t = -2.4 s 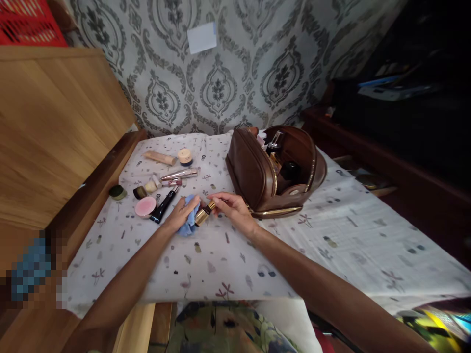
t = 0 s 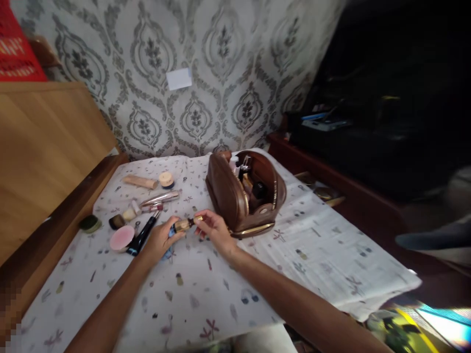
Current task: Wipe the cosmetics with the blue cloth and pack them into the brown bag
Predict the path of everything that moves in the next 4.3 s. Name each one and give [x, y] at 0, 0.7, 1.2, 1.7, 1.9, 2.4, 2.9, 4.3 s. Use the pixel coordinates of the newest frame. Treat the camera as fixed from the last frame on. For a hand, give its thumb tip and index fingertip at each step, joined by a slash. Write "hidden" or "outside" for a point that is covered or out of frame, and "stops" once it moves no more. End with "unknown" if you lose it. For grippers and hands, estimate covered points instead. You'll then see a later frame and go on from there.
blue cloth: [170, 244] [260, 229] [264, 229] [259, 231] [258, 234] [257, 238] stops
gold and black cosmetic bottle: [188, 225] [318, 215] [294, 202] [277, 192] [269, 195] [264, 200] stops
left hand: [183, 231]/[180, 227] [265, 233]/[262, 200] [266, 235]/[273, 209] [263, 236]/[269, 210] [262, 238]/[267, 213] [258, 242]/[265, 212] [258, 244]/[265, 214] [259, 238]/[266, 214]
right hand: [192, 219]/[195, 218] [332, 223]/[332, 208] unknown

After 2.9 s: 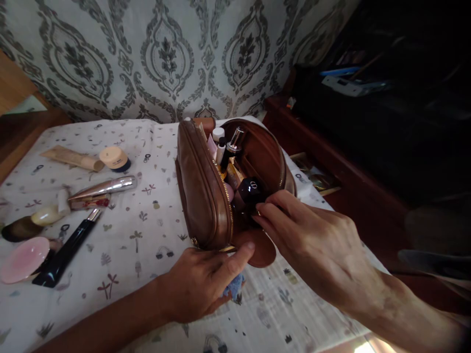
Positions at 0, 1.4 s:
right hand: [274, 211]/[268, 223] [289, 229]/[262, 225]

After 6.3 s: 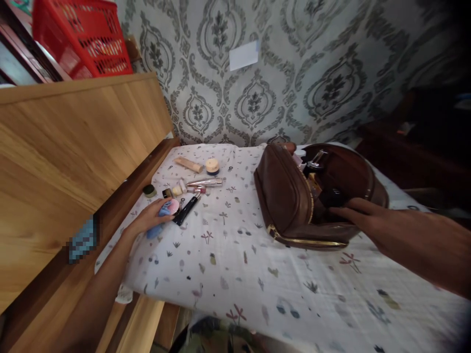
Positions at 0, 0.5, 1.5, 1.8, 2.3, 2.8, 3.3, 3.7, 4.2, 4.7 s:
blue cloth: [158, 223] [159, 222] [202, 236] [193, 227] [199, 233] [204, 233] [210, 243] [206, 241] [215, 244] [221, 247]
round pink-lidded compact: [171, 207] [172, 208] [214, 229] [213, 234] [214, 235] [220, 238] [226, 237] [221, 235] [232, 244] [247, 246]
left hand: [174, 215]/[174, 199] [172, 214]/[170, 200] [210, 242]/[209, 214] [195, 224]/[204, 215] [202, 221]/[205, 229] [203, 236]/[210, 229] [209, 230]/[218, 225] [203, 228]/[212, 221] [212, 242]/[216, 243] [219, 244]/[222, 241]
right hand: [374, 227]/[329, 212] [382, 226]/[334, 216] [212, 232]/[213, 227] [211, 240]/[211, 230] [210, 240]/[211, 234] [216, 243]/[212, 224] [217, 241]/[220, 235] [221, 239]/[222, 225] [234, 243]/[228, 225] [240, 248]/[235, 236]

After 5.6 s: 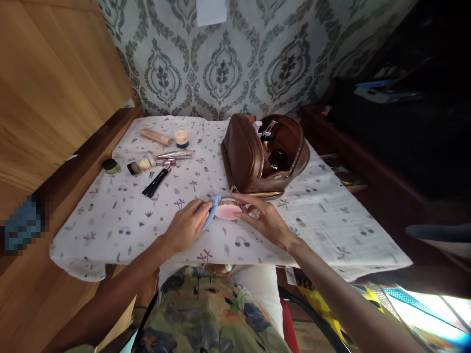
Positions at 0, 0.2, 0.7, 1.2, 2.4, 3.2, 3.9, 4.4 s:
blue cloth: [212, 211] [216, 210] [223, 215] [218, 212] [198, 216] [175, 230] [253, 164] [250, 164]
round pink-lidded compact: [229, 209] [234, 210] [246, 212] [233, 213] [206, 211] [208, 210] [333, 124] hidden
left hand: [207, 213]/[215, 203] [217, 221]/[219, 207] [218, 223]/[227, 219] [218, 206]/[226, 206] [193, 215]/[203, 211] [179, 205]/[181, 216] [244, 153]/[266, 151] [240, 158]/[271, 147]
right hand: [236, 212]/[230, 195] [243, 213]/[238, 196] [242, 218]/[246, 197] [237, 223]/[235, 197] [203, 223]/[206, 185] [204, 225]/[210, 188] [369, 106]/[314, 116] unknown

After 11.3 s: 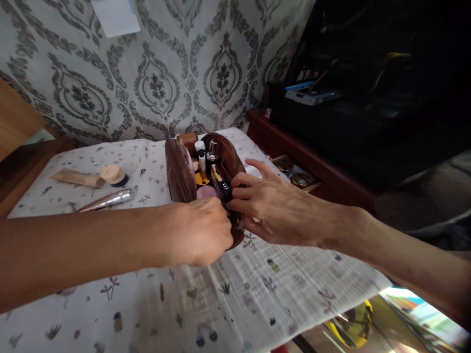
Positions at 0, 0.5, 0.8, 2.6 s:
left hand: [202, 241]/[202, 248] [208, 239]/[207, 252] [202, 241]/[202, 246] [164, 277]/[168, 274]
right hand: [239, 212]/[242, 219] [238, 216]/[239, 222] [245, 218]/[234, 220] [211, 282]/[198, 298]

